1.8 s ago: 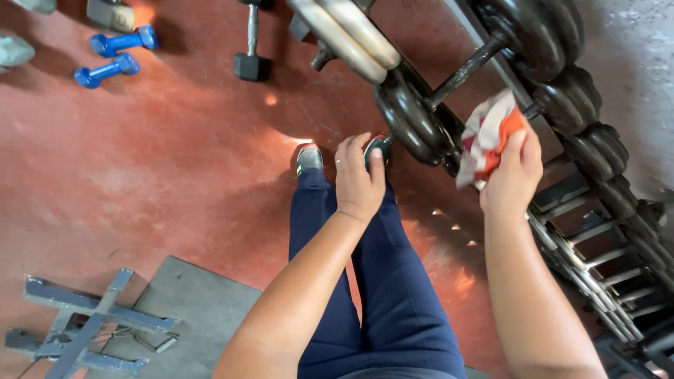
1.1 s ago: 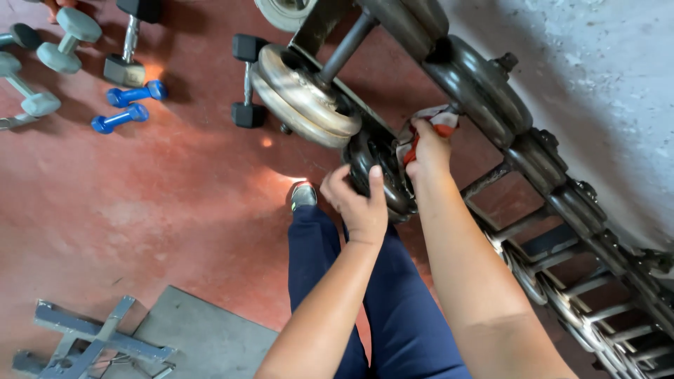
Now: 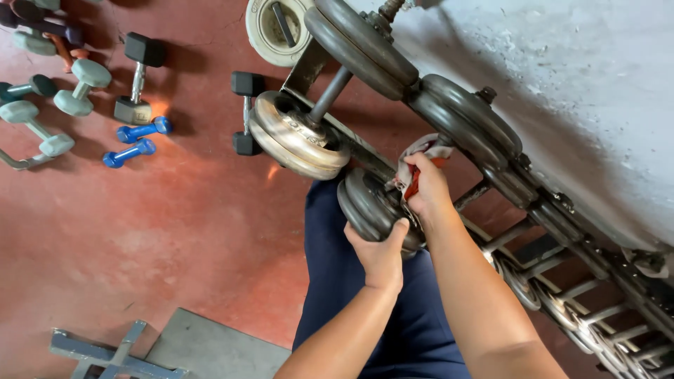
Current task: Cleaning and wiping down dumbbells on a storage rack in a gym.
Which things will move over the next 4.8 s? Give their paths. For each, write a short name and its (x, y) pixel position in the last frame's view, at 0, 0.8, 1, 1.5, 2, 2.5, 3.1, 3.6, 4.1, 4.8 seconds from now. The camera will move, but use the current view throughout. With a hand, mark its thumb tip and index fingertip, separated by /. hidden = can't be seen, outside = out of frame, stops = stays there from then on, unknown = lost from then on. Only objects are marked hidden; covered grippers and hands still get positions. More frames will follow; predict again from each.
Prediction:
orange and white cloth: (420, 164) (428, 169) (476, 171) (441, 91) (481, 147) (434, 111) (419, 100) (421, 98) (425, 92) (493, 161)
large black plate dumbbell: (421, 163) (409, 164) (415, 154) (408, 152) stops
left hand: (409, 214)/(362, 210) (392, 209)/(356, 193) (427, 206)/(402, 176) (375, 221)/(388, 199) (382, 222)/(386, 200) (400, 175)/(387, 178) (393, 170)/(387, 176) (391, 169)/(386, 174) (391, 169)/(386, 175) (392, 171)/(384, 181)
right hand: (404, 155)/(408, 159) (412, 159)/(421, 165) (444, 172)/(467, 169) (435, 117)/(448, 78) (452, 161)/(491, 130) (416, 132)/(417, 96) (409, 101)/(416, 84) (403, 121)/(407, 105) (416, 125)/(409, 109) (473, 179)/(485, 155)

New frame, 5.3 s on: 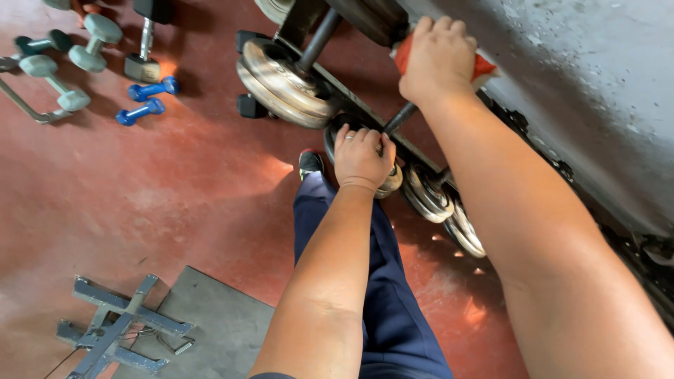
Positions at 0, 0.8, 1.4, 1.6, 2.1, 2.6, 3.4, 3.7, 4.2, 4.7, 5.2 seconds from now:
orange and white cloth: (437, 58) (470, 87) (409, 45) (401, 44) (418, 50) (442, 76) (452, 95) (412, 157) (370, 121) (385, 112) (388, 125)
left hand: (382, 131)/(377, 138) (384, 130)/(376, 138) (380, 126)/(376, 132) (381, 127)/(376, 132) (380, 126)/(376, 132) (380, 125)/(375, 135) (383, 128)/(375, 132) (359, 137)/(369, 124) (361, 156)/(367, 155) (370, 149)/(378, 143) (338, 145)/(366, 145)
right hand: (422, 68)/(435, 31) (436, 104)/(482, 49) (398, 72)/(409, 40) (394, 65)/(407, 41) (406, 64)/(440, 24) (432, 102)/(437, 68) (433, 105)/(450, 74) (402, 175)/(423, 132) (367, 134)/(380, 106) (381, 127)/(402, 113) (382, 131)/(397, 108)

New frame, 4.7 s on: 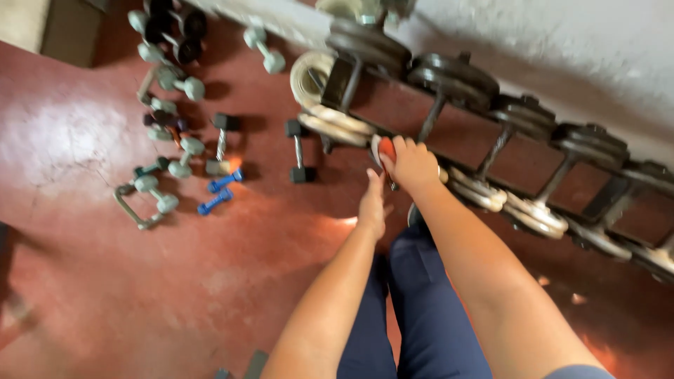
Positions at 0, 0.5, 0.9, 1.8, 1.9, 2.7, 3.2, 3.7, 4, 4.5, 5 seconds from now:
orange and white cloth: (385, 152) (388, 157) (363, 140) (343, 143) (355, 152) (355, 148) (342, 148) (402, 174) (379, 167) (409, 209) (406, 208)
left hand: (370, 167)/(383, 171) (351, 180)/(378, 181) (345, 178)/(373, 175) (342, 176)/(370, 172) (342, 176)/(369, 172) (329, 192)/(361, 186) (340, 186)/(371, 179) (350, 183)/(369, 184) (356, 179)/(355, 172) (368, 189)/(359, 173) (368, 192)/(362, 175)
right hand: (385, 163)/(400, 149) (385, 163)/(390, 142) (363, 144)/(364, 127) (348, 150)/(347, 134) (362, 165)/(346, 144) (348, 176)/(358, 162) (350, 153)/(334, 142) (396, 193)/(394, 167) (363, 186)/(362, 170) (408, 206)/(428, 199) (399, 203)/(419, 193)

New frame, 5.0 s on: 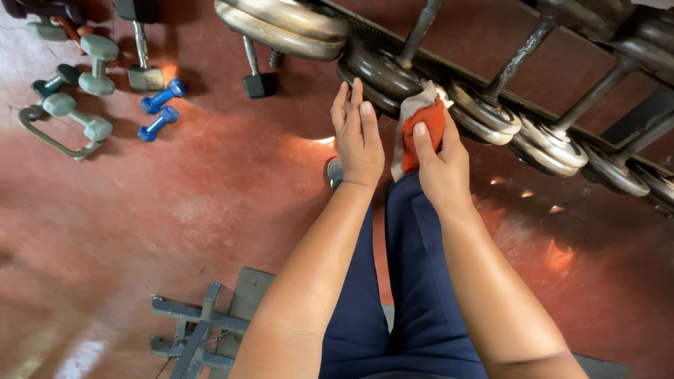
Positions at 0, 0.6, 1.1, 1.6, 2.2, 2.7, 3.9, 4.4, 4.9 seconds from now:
orange and white cloth: (420, 126) (365, 69) (364, 77) (319, 77) (307, 50) (316, 63) (303, 45) (326, 54) (309, 56)
left hand: (366, 106)/(355, 79) (308, 103)/(339, 91) (310, 94)/(342, 84) (294, 110)/(330, 89) (295, 113)/(335, 87) (296, 110)/(325, 89) (301, 115)/(331, 99) (303, 109)/(333, 96) (309, 112)/(341, 99)
right hand: (413, 122)/(439, 101) (344, 81)/(350, 32) (363, 96)/(355, 48) (327, 106)/(302, 52) (319, 66)/(298, 38) (322, 81)/(295, 55) (320, 53)/(297, 30) (331, 71)/(303, 45) (322, 71)/(294, 44)

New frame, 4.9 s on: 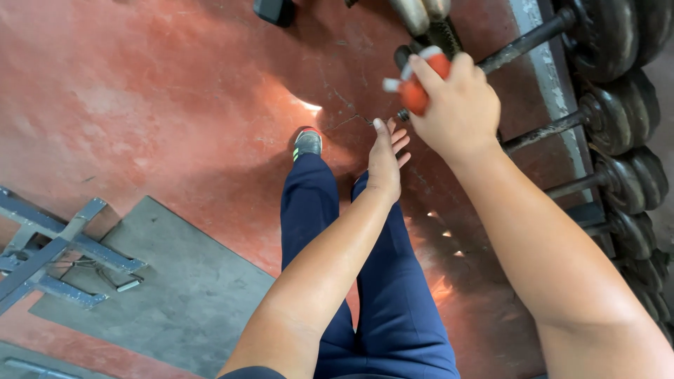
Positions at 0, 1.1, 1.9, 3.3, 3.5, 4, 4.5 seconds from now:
orange and white cloth: (420, 81) (459, 136) hidden (429, 16) (458, 24) outside (444, 22)
left hand: (374, 124)/(395, 121) (382, 124)/(396, 118) (460, 92)/(453, 66) (373, 86)/(361, 60) (418, 69)/(412, 28) (408, 54)/(410, 27) (389, 64)/(398, 17)
right hand: (418, 101)/(417, 62) (442, 134)/(450, 112) (449, 80)/(449, 43) (406, 56)/outside (428, 58)/outside outside (421, 52)/outside

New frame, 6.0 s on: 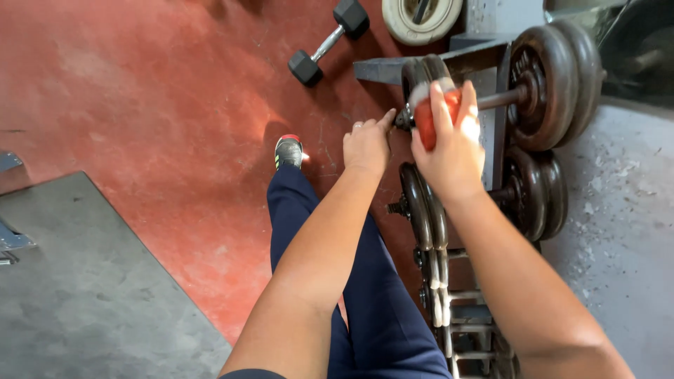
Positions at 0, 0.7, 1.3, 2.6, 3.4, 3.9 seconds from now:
orange and white cloth: (437, 112) (419, 73) (412, 74) (420, 133) (409, 124) (395, 89)
left hand: (389, 133)/(392, 110) (393, 127)/(394, 109) (379, 128)/(384, 106) (360, 129)/(364, 117) (361, 140)/(366, 135) (356, 140)/(350, 143)
right hand: (418, 132)/(434, 81) (418, 98)/(426, 66) (397, 97)/(416, 64) (402, 142)/(421, 115) (401, 131)/(410, 115) (392, 99)/(404, 96)

